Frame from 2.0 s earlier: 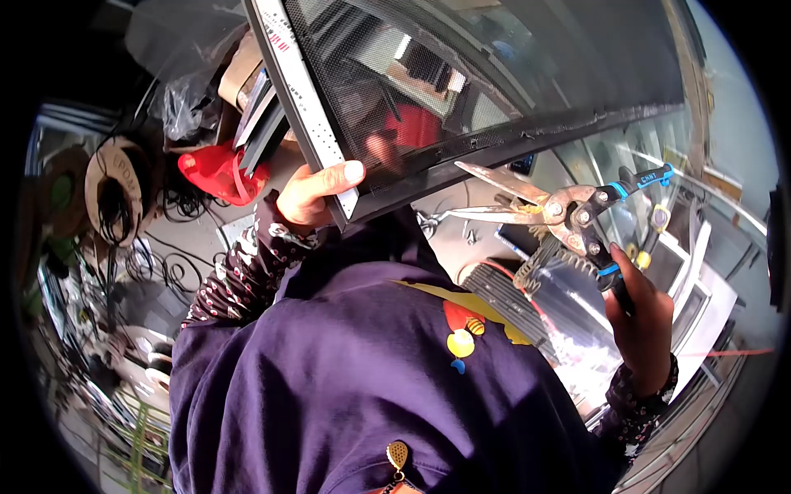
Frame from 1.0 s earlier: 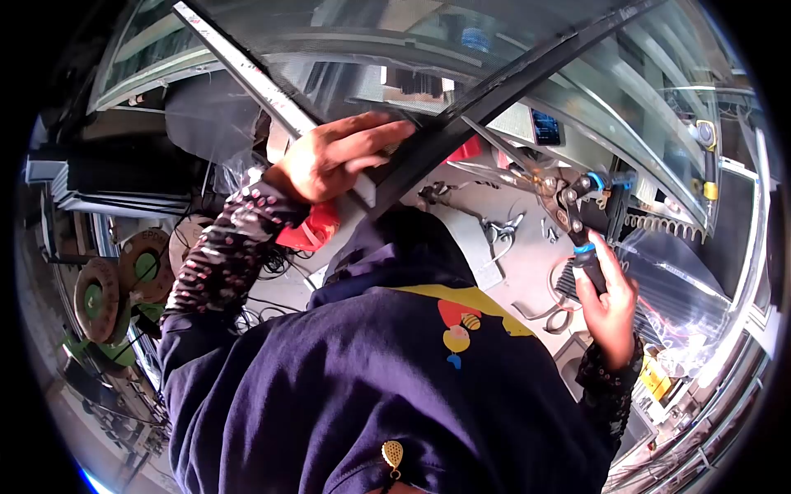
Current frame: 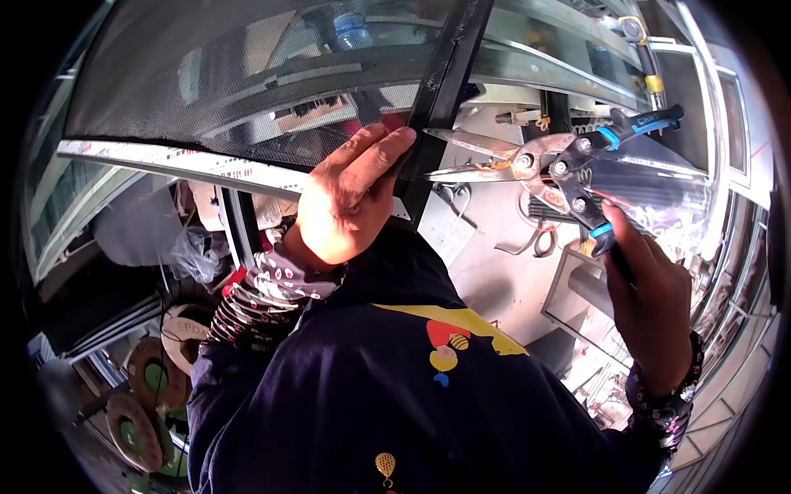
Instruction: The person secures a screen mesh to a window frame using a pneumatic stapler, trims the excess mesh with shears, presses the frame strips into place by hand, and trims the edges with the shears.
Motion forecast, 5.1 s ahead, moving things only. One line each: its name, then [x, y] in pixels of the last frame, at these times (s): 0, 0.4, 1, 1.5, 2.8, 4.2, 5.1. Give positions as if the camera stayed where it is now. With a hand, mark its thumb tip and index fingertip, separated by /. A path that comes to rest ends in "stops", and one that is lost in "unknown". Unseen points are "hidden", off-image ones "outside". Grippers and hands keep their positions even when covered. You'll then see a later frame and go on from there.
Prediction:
black-framed mesh window screen: [266, 56] [277, 43] [295, 35] [295, 35] [295, 35] [295, 35] outside
metal shears with blue and black handles: [546, 167] [527, 196] [527, 223] [509, 216] [507, 216] [484, 214] [532, 209]
left hand: [390, 159]/[416, 130] [380, 159]/[416, 131] [398, 163]/[436, 140] [386, 162]/[422, 138] [393, 163]/[423, 147] [393, 177]/[418, 160] [393, 180]/[422, 173]
right hand: [614, 253]/[609, 205] [559, 281]/[566, 231] [510, 311]/[515, 274] [490, 311]/[495, 280] [479, 299]/[482, 280] [457, 277]/[454, 253] [489, 251]/[479, 232]

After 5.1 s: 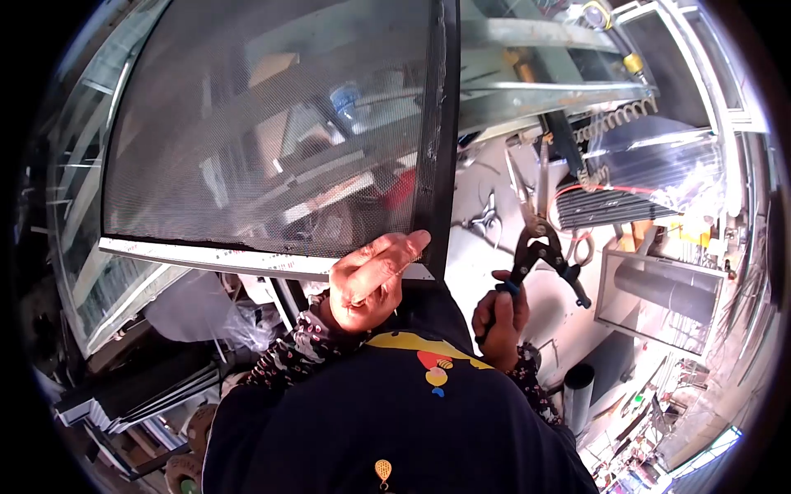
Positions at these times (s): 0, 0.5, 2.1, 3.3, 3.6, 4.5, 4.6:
black-framed mesh window screen: [278, 105] [273, 71] [273, 45] [356, 42] [277, 124] [294, 88] [304, 87]
metal shears with blue and black handles: [538, 237] [628, 103] [559, 21] outside outside [538, 73] [545, 90]
left hand: [401, 249]/[420, 241] [388, 256]/[416, 233] [231, 366]/[197, 349] [421, 209]/[426, 173] [263, 366]/[259, 351] [173, 286]/[181, 273] [193, 282]/[205, 264]
right hand: [505, 286]/[494, 270] [588, 164]/[591, 141] [581, 51]/[589, 51] [604, 26]/[600, 23] [537, 31]/[539, 12] [554, 131]/[552, 125] [555, 149]/[551, 145]

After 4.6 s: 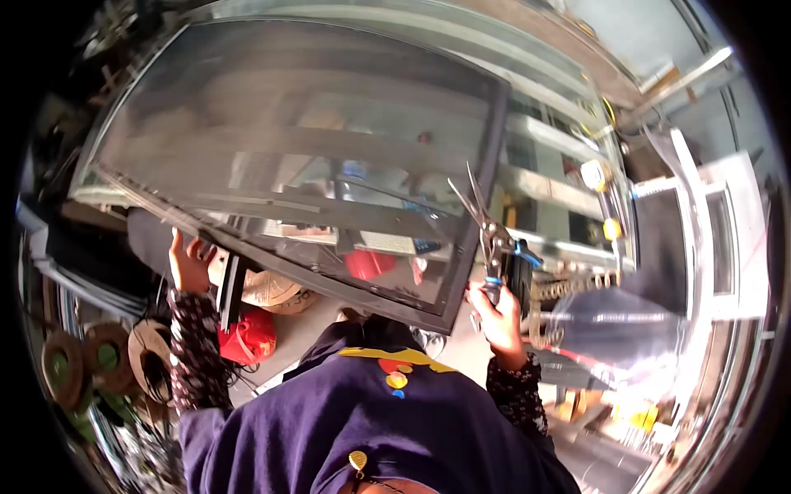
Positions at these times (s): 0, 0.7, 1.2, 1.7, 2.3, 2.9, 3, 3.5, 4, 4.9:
black-framed mesh window screen: [321, 148] [335, 237] [350, 386] [350, 386] [350, 386] [338, 344] [337, 343] [338, 325] [334, 325] [321, 306]
metal shears with blue and black handles: [493, 236] [546, 260] [551, 332] [560, 393] [508, 357] [459, 392] [453, 390] [443, 388] [445, 384] [417, 380]
left hand: [175, 223]/[190, 219] [335, 310]/[336, 307] [345, 393]/[294, 368] [476, 414]/[459, 413] [325, 389]/[348, 372] [365, 374]/[368, 350] [364, 374]/[368, 352] [363, 369]/[372, 352] [366, 372]/[374, 360] [349, 365]/[355, 354]
right hand: [475, 288]/[476, 283] [511, 316]/[514, 311] [527, 389]/[527, 371] [525, 436]/[526, 409] [503, 417]/[488, 378] [497, 437]/[481, 416] [490, 436]/[481, 413] [478, 431]/[460, 400] [478, 427]/[460, 398] [453, 433]/[440, 406]

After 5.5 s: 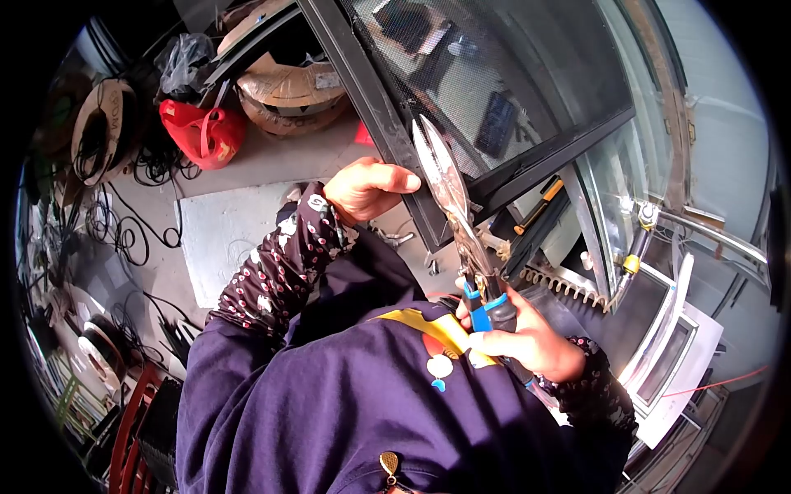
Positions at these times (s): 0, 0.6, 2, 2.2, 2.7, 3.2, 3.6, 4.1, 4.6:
black-framed mesh window screen: [484, 49] [478, 35] [469, 20] [485, 45] [491, 66] [467, 29] [461, 26] stops
metal shears with blue and black handles: [465, 235] [462, 215] [549, 242] [571, 223] [568, 235] [501, 229] [476, 232] [460, 197] [465, 210]
left hand: [396, 178]/[422, 161] [410, 178]/[423, 174] [383, 84]/[438, 94] [409, 124]/[424, 121] [360, 148]/[381, 137] [350, 114]/[371, 104] [372, 106]/[399, 85] [375, 109]/[394, 97] [374, 117]/[398, 97]
right hand: [473, 338]/[470, 301] [468, 319]/[467, 281] [529, 373]/[514, 303] [554, 323]/[529, 259] [545, 319]/[523, 249] [544, 317]/[508, 270] [533, 316]/[494, 272] [494, 295]/[476, 257] [498, 305]/[475, 250]

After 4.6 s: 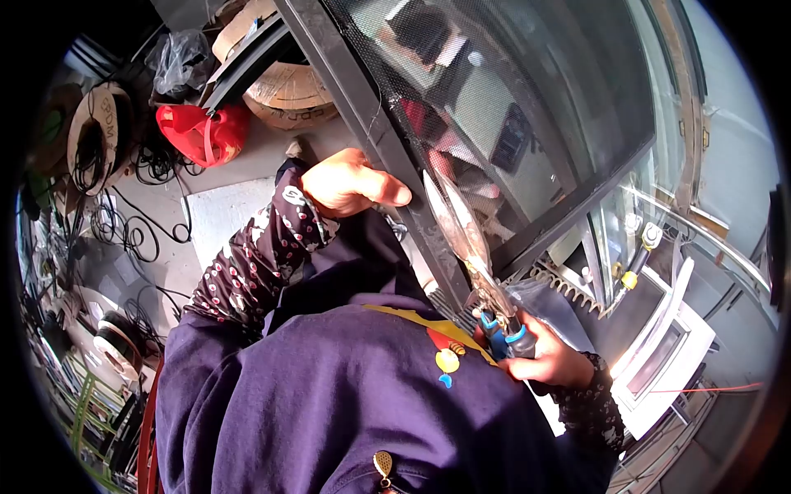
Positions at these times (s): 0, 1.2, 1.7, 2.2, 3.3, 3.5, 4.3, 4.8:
black-framed mesh window screen: [501, 74] [506, 53] [494, 37] [489, 21] outside outside outside outside
metal shears with blue and black handles: [480, 272] [472, 249] [464, 222] [455, 188] [430, 158] [426, 138] [401, 112] [404, 147]
left hand: [399, 193]/[423, 162] [391, 192]/[426, 166] [402, 197]/[436, 170] [406, 202]/[436, 174] [321, 41]/[390, 28] [320, 37]/[402, 44] outside outside
right hand: [498, 360]/[485, 308] [479, 339]/[478, 300] [468, 331]/[469, 289] [467, 303]/[467, 259] [455, 272]/[450, 216] [446, 257]/[459, 184] [414, 238]/[412, 177] [439, 271]/[424, 208]

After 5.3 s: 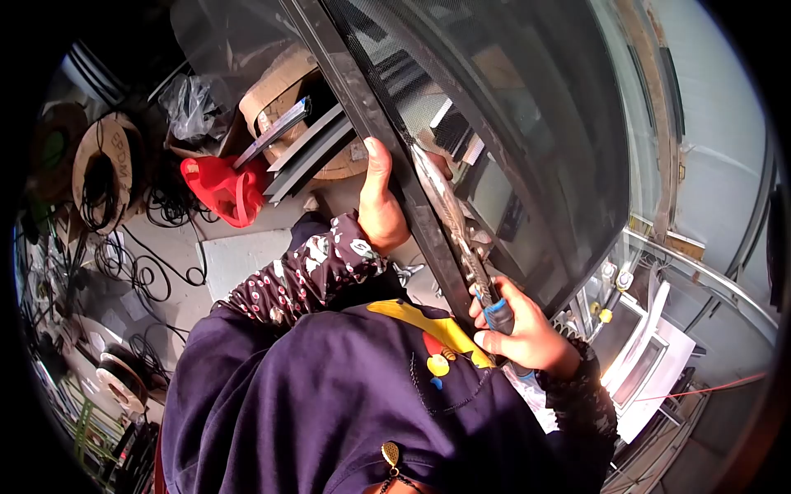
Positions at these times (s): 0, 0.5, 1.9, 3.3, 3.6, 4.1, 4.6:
black-framed mesh window screen: [501, 105] [494, 82] [537, 106] [508, 89] [510, 93] [524, 111] [549, 128]
metal shears with blue and black handles: [463, 247] [459, 226] [515, 224] [509, 210] [496, 197] [499, 205] [513, 211]
left hand: [358, 132]/[446, 166] [332, 78]/[418, 108] [363, 90]/[422, 96] [374, 102]/[430, 108] [359, 109]/[411, 98] [331, 134]/[389, 116] [337, 17]/[381, 7]
right hand: [478, 332]/[479, 284] [472, 324]/[466, 281] [547, 297]/[534, 273] [552, 290]/[525, 251] [539, 279]/[516, 233] [540, 286]/[514, 238] [554, 288]/[518, 244]

